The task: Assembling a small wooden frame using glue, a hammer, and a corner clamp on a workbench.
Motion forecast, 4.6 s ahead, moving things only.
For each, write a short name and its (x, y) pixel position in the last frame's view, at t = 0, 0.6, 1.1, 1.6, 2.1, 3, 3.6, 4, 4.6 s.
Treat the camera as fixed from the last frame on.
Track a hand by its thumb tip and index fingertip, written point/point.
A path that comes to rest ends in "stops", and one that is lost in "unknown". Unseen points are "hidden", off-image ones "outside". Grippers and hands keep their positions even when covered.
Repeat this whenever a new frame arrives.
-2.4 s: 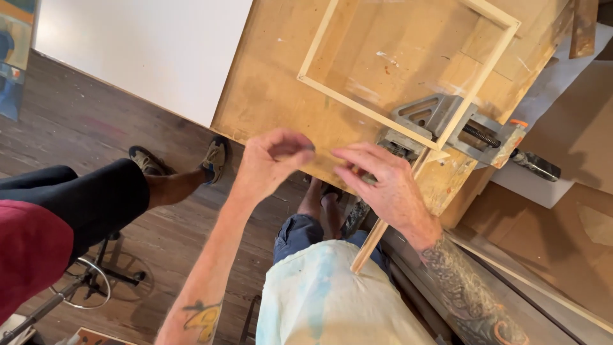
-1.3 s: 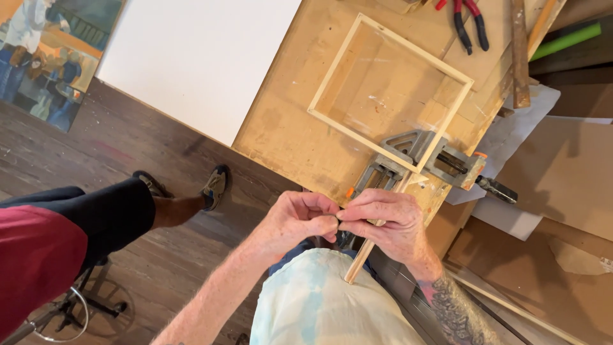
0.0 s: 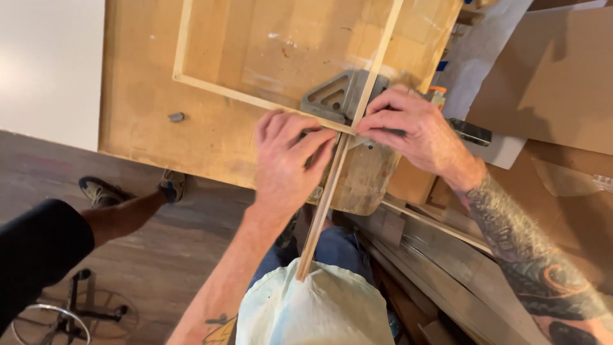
small rectangular wooden frame: (287, 34) (291, 63) (288, 52) (287, 51) (279, 54) (273, 58) (276, 62) (276, 59) (277, 71)
hammer with wooden handle: hidden hidden hidden hidden (425, 188) (391, 197) (405, 196) (436, 210) (447, 234)
left hand: (333, 137)/(332, 135) (345, 126)/(346, 133) (347, 126)/(348, 133) (343, 128)/(343, 135) (339, 134)/(337, 141) (337, 134)/(338, 135) (339, 132)/(337, 139) (344, 132)/(338, 134) (323, 161)/(338, 134)

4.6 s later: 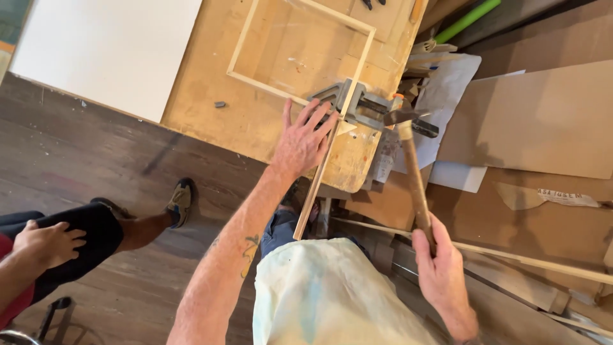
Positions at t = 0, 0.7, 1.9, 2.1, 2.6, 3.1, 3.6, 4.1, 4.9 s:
hammer with wooden handle: (414, 174) (385, 159) (412, 135) (389, 145) (410, 143) (392, 148) (378, 148) (422, 127) outside
left hand: (324, 137)/(336, 113) (332, 148)/(340, 125) (332, 148)/(338, 123) (332, 149)/(339, 124) (332, 147)/(338, 124) (332, 148)/(338, 124) (331, 147)/(338, 123) (331, 147)/(338, 121) (350, 146)/(337, 130)
right hand: (418, 234)/(419, 215) (391, 212)/(396, 194) (407, 201)/(413, 183) (403, 203)/(404, 189) (408, 203)/(411, 184) (396, 203)/(396, 189) (396, 200)/(395, 192) (424, 186)/(418, 177) (421, 23)/(427, 10)

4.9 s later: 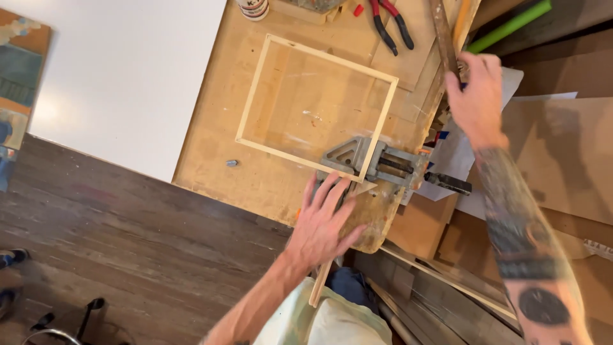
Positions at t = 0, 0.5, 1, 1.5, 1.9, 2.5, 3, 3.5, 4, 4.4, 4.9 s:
hammer with wooden handle: (443, 34) (445, 54) stops
thin wooden strip: (327, 264) (327, 264) (327, 264) (327, 264) (327, 264) (327, 264) (327, 264) (327, 264) (327, 264) (329, 237) (343, 244)
left hand: (365, 225)/(351, 202) (311, 239)/(304, 262) (319, 249)/(313, 262) (312, 249)/(307, 265) (315, 254)/(296, 261) (314, 261)/(303, 250) (298, 239)/(312, 255) (313, 260)/(303, 252) (299, 250)/(296, 241) (344, 185)/(353, 168) (334, 176)/(346, 175)
right hand: (452, 75)/(460, 61) (425, 192)/(446, 198) (428, 183)/(444, 189) (426, 184)/(442, 188) (431, 183)/(441, 186) (453, 176)/(443, 192) (451, 195)/(456, 183) (464, 186)/(457, 194) (456, 220)/(466, 212) (314, 278)/(319, 267) (336, 280)/(337, 262)

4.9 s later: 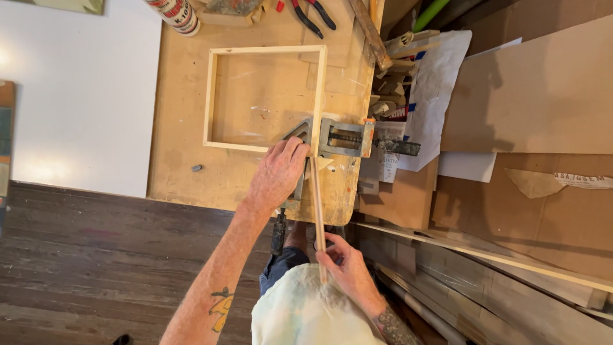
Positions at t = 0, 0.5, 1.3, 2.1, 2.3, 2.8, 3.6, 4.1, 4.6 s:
small rectangular wooden frame: (265, 100) (260, 103) (182, 215) (163, 337) outside outside outside (138, 163) (190, 142)
thin wooden strip: (318, 218) (303, 212) (315, 196) (290, 127) stops
left hand: (294, 156)/(303, 152) (275, 169)/(276, 154) (150, 251)/(120, 218) (79, 339)/(59, 292) (59, 331)/(29, 291) outside outside (125, 100)/(126, 82) (173, 106)/(174, 95)
right hand: (317, 253)/(318, 237) (294, 246)/(297, 236) (324, 238)/(321, 223) (282, 197)/(272, 173) (199, 272)/(167, 239) outside outside (134, 91)/(125, 78) (179, 90)/(174, 84)

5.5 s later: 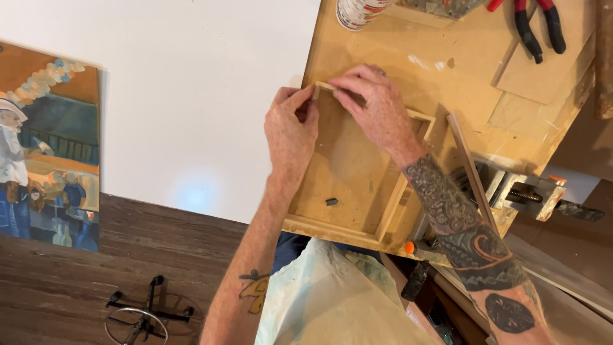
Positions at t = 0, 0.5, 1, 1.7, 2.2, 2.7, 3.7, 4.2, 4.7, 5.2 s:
small rectangular wooden frame: (351, 165) (352, 165) (356, 171) (362, 166) (357, 168) (351, 161) (346, 179) (347, 180) (349, 178) (354, 169)
left hand: (312, 107)/(313, 90) (313, 103)/(318, 85) (296, 140)/(295, 116) (299, 223)/(299, 181) (301, 231)/(294, 208) (376, 247)/(367, 237) stops
right hand: (337, 94)/(333, 86) (332, 90)/(330, 87) (387, 107)/(385, 87) (430, 141)/(436, 118) (423, 162)/(437, 130) (387, 243)/(385, 241) (381, 235)/(376, 234) (376, 237)/(380, 236) (377, 236)/(380, 235) (386, 240)/(378, 237)

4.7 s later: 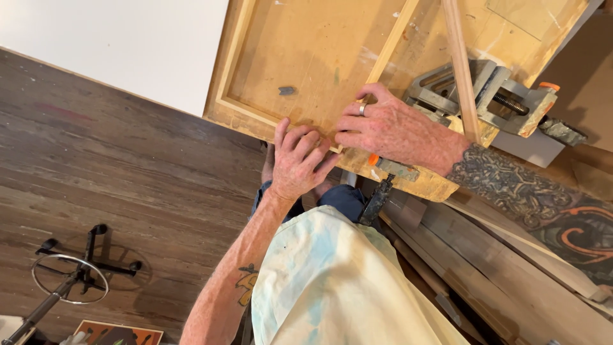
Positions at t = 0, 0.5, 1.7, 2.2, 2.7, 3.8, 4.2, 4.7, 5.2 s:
small rectangular wooden frame: (316, 53) (323, 41) (320, 42) (326, 37) (329, 41) (330, 45) hidden hidden hidden
left hand: (338, 150)/(328, 143) (342, 153)/(330, 138) (343, 155)/(333, 141) (341, 151)/(335, 141) (295, 138)/(300, 130) outside unknown
right hand: (342, 132)/(346, 134) (353, 141)/(343, 136) (345, 151)/(346, 137) (348, 145)/(343, 140) (334, 29)/(342, 4) unknown

